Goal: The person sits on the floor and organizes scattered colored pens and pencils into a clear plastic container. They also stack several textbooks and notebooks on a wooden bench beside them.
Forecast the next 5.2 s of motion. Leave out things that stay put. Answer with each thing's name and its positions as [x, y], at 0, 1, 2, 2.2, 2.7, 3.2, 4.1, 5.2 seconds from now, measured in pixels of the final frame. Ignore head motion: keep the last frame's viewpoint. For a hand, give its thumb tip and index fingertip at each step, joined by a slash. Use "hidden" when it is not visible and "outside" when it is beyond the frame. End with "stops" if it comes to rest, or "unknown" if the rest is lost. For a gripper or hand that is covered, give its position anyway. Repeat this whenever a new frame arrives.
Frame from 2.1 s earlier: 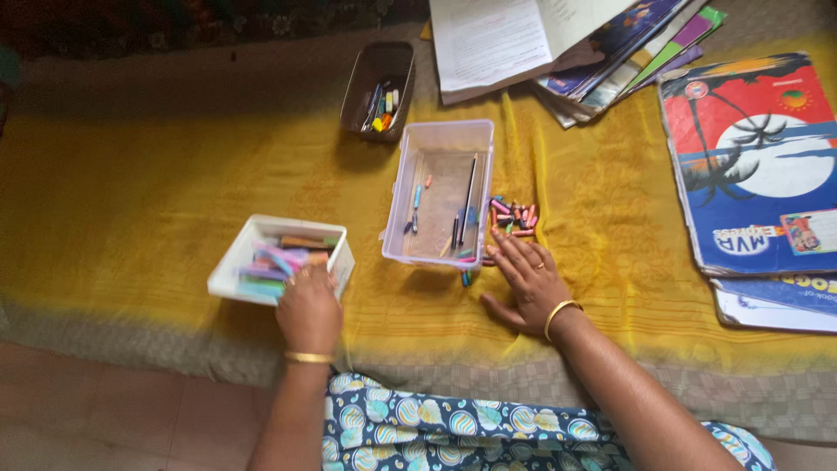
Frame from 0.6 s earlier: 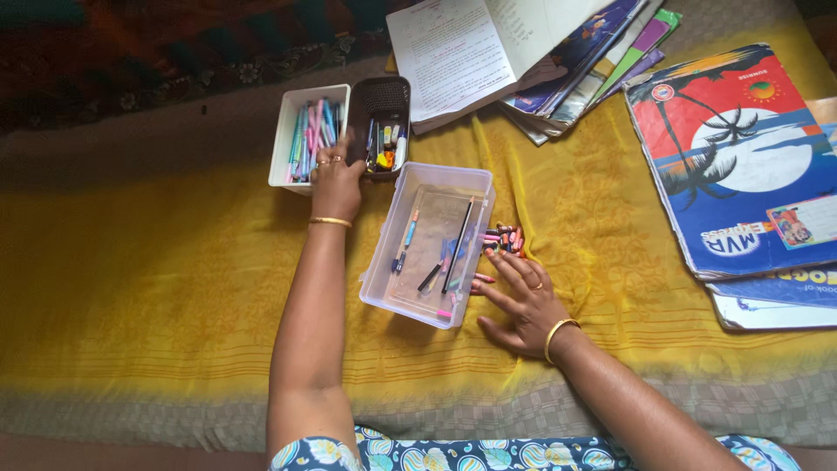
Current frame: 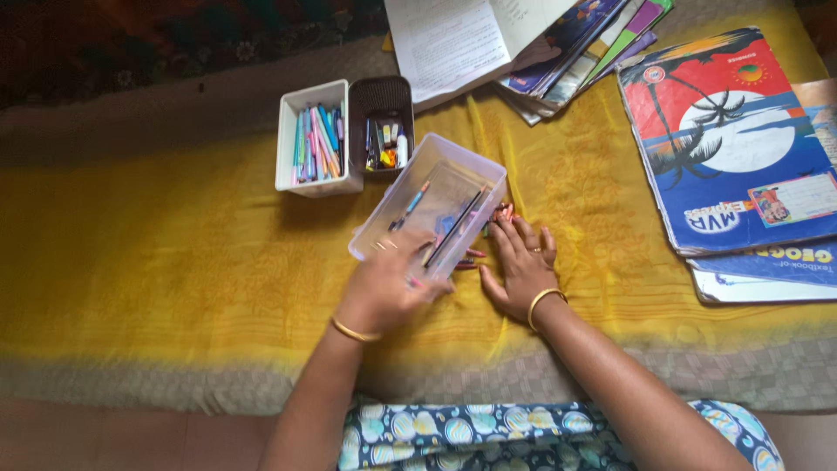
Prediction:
clear plastic container: [432, 209] [348, 261] stops
white Hindi textbook: [477, 42] [477, 42] [508, 45] [543, 49] [467, 37] [473, 69] [517, 118] [585, 129]
red and blue palm tree notebook: [726, 141] [726, 141] [726, 141] [726, 141] [726, 141] [726, 141] [806, 135] outside
blue geography textbook: [778, 264] [778, 264] [778, 264] [778, 264] [778, 264] [778, 264] [778, 264] [747, 268]
purple book: [633, 50] [633, 50] [654, 28] [665, 126] [659, 127] [664, 120] [656, 165] [656, 165]
blue Cinderella book: [562, 46] [562, 46] [601, 22] [527, 152] [548, 127] [554, 129] [589, 223] [589, 223]
motorcycle cover notebook: [582, 65] [582, 65] [612, 43] [637, 107] [621, 53] [635, 54] [741, 48] [741, 48]
lime green and purple notebook: [630, 29] [630, 29] [647, 10] [668, 89] [655, 100] [661, 90] [671, 112] [671, 112]
left hand: [442, 286]/[424, 242] [504, 296]/[497, 256] [541, 107]/[532, 105] [560, 192]/[551, 179] [466, 93]/[428, 55] [461, 96]/[427, 84] [483, 116]/[458, 94] [763, 195]/[723, 172]
right hand: [484, 271]/[496, 225] [635, 269]/[692, 232] [644, 260]/[653, 249] [643, 248]/[645, 245] [537, 262]/[561, 188] [568, 217]/[620, 152] [689, 188]/[689, 193] [828, 235]/outside

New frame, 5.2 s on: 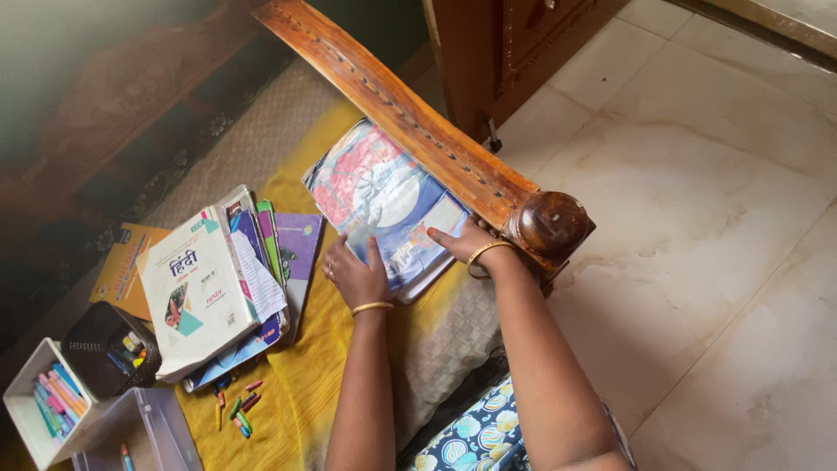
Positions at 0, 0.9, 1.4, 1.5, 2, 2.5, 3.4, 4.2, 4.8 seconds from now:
white Hindi textbook: [196, 292] [196, 292] [196, 292] [196, 292] [169, 301] [193, 308] [252, 279] hidden hidden
red and blue palm tree notebook: [382, 203] [324, 192] [324, 192] [324, 192] [324, 192] [324, 192] [324, 192] [324, 192] hidden
blue geography textbook: [425, 272] [456, 195] hidden hidden hidden hidden hidden hidden hidden
purple book: [298, 262] [297, 219] [359, 183] [396, 217] [437, 236] stops
printed white pages: [259, 277] [259, 277] [259, 277] [259, 277] [259, 277] [246, 278] [317, 243] [345, 177] [355, 270]
blue Cinderella book: [242, 347] [242, 347] [242, 347] [242, 347] [242, 347] [242, 347] [242, 347] [242, 347] [213, 317]
left hand: [374, 238]/[352, 235] [298, 241]/[297, 245] [321, 229]/[324, 210] [376, 238]/[379, 220] [275, 283]/[223, 280] [265, 292]/[213, 291] [234, 284]/[231, 281] [350, 215]/[313, 207] [284, 283]/[250, 286]
right hand: [427, 235]/[475, 206] [434, 264]/[435, 212] [438, 291]/[451, 244] [442, 263]/[456, 229] [410, 290]/[400, 246] [414, 292]/[405, 245] [413, 296]/[402, 246] [418, 274]/[412, 235] [408, 284]/[403, 235]

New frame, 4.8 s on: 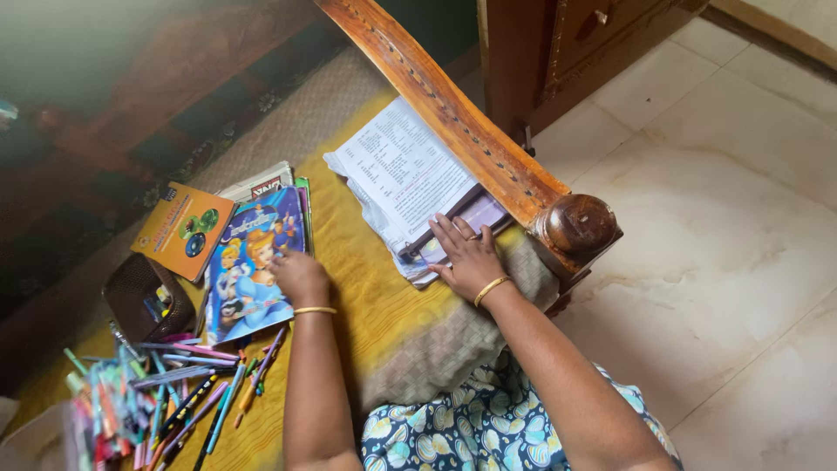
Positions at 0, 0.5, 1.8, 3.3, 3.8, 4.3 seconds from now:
blue Cinderella book: [255, 266] [329, 106] [403, 178] hidden hidden hidden
Bits & Bytes textbook: hidden [258, 259] [264, 272] [389, 172] [389, 172] hidden
motorcycle cover notebook: [262, 183] [262, 183] [262, 183] [265, 264] [365, 165] [389, 185]
left hand: [316, 251]/[286, 249] [303, 158]/[303, 153] [317, 255]/[282, 255] [324, 271]/[300, 258] [289, 227]/[275, 200] [393, 213]/[345, 209]
right hand: [432, 267]/[434, 220] [441, 262]/[440, 221] [437, 272]/[434, 229] [413, 271]/[418, 215] [449, 242]/[451, 215] [421, 246]/[424, 204]

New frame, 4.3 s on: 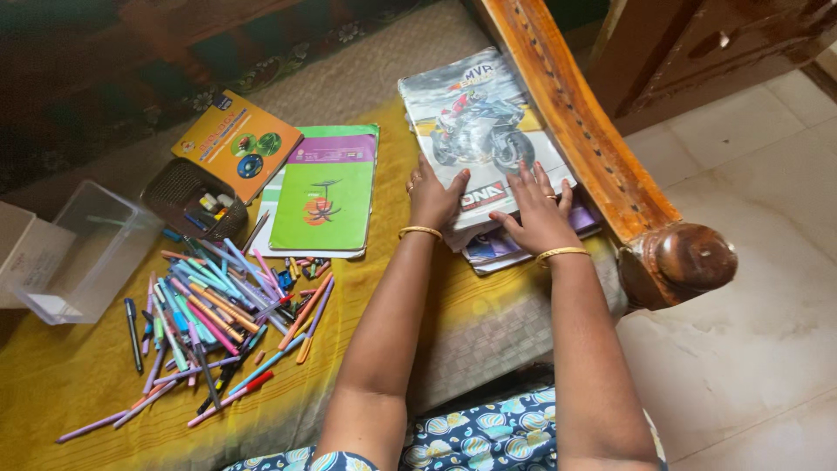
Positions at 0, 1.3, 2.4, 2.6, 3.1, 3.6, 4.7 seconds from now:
motorcycle cover notebook: [484, 141] [493, 159] [498, 160] [498, 160] [498, 160] [498, 160] hidden
lime green and purple notebook: [326, 192] [326, 192] [336, 132] [353, 168] [495, 155] [502, 156] hidden
green and white Telugu textbook: [265, 209] [265, 209] [352, 153] [374, 190] [374, 190] [360, 178] [448, 158]
left hand: [468, 173]/[417, 154] [476, 193]/[462, 211] [331, 167]/[318, 187] [341, 163]/[335, 184] [482, 206]/[476, 189] [361, 208]/[360, 183] [316, 173]/[297, 146]
right hand: [494, 215]/[509, 172] [505, 233]/[515, 204] [490, 239]/[498, 203] [533, 213]/[534, 201] [515, 230]/[526, 196] [504, 254]/[504, 196] [502, 243]/[516, 192]

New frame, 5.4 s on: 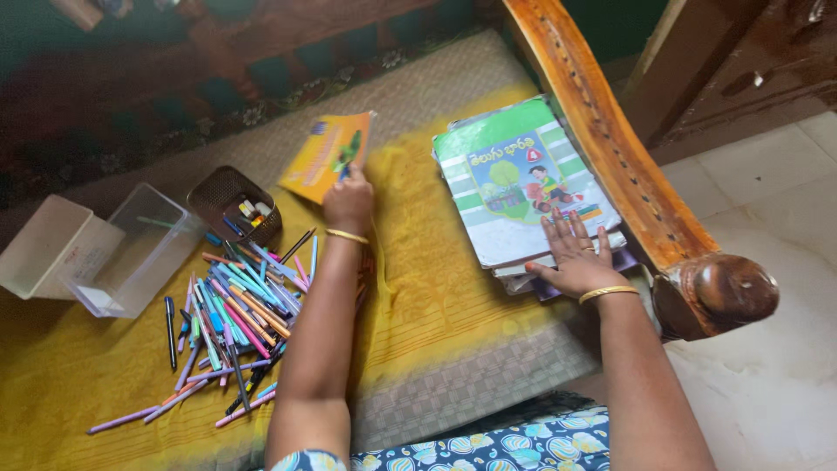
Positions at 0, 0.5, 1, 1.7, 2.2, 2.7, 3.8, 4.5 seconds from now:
clear plastic container: [133, 250] [133, 250] [133, 250] [133, 250] [133, 250] [133, 250] [133, 250] [187, 223]
dark brown mesh basket: [234, 207] [234, 207] [234, 207] [234, 207] [234, 207] [235, 217] [404, 123] [407, 130]
orange biology textbook: [327, 157] [535, 185] stops
pile of colored pens: [238, 311] [238, 311] [238, 311] [250, 320] [259, 316] [251, 309] stops
left hand: [354, 180]/[350, 167] [537, 262]/[538, 227] [490, 245]/[458, 220] [352, 290]/[315, 259] [311, 302]/[279, 275] [279, 256]/[265, 241] [389, 164]/[390, 139] [190, 273]/[193, 256]
right hand: [528, 269]/[546, 219] [622, 212]/[616, 215] [514, 265]/[525, 217] [503, 255]/[512, 220] [467, 263]/[464, 241] [380, 358]/[383, 299] [377, 355]/[383, 304] [368, 356]/[379, 294]

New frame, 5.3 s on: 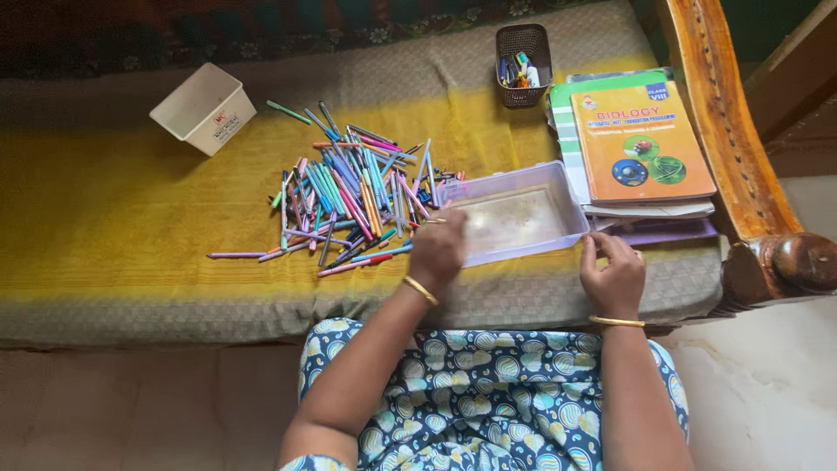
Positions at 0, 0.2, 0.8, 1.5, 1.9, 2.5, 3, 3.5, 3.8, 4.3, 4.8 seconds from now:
clear plastic container: [513, 213] [509, 215] [506, 214] [509, 210] [503, 205] [501, 208] [494, 204] stops
peach pen: [428, 216] [434, 231] [427, 225] [494, 222] [478, 222] stops
lavender pen: hidden hidden hidden [412, 223] [416, 218] [481, 219] [477, 236] stops
pink pen with red cap: [356, 266] [356, 266] [356, 266] [356, 266] [356, 266] [356, 266] [356, 266] [368, 254] [387, 198] [500, 233] [474, 245]
left hand: [463, 230]/[465, 220] [434, 246]/[425, 235] [414, 243]/[410, 239] [474, 226]/[476, 228] [407, 232]/[400, 226] [472, 226]/[473, 226] [430, 206]/[421, 207] [355, 245]/[354, 243] [377, 209]/[379, 206] [468, 231]/[491, 228] [377, 199]/[363, 195]
right hand: [586, 240]/[585, 239] [523, 238]/[525, 232] [573, 207]/[585, 200] [574, 211]/[581, 211] [567, 202]/[571, 200] [564, 210]/[575, 202] [522, 220]/[528, 210] [500, 229]/[501, 230] [555, 196]/[552, 201] [537, 207]/[537, 209] [511, 227]/[508, 233]

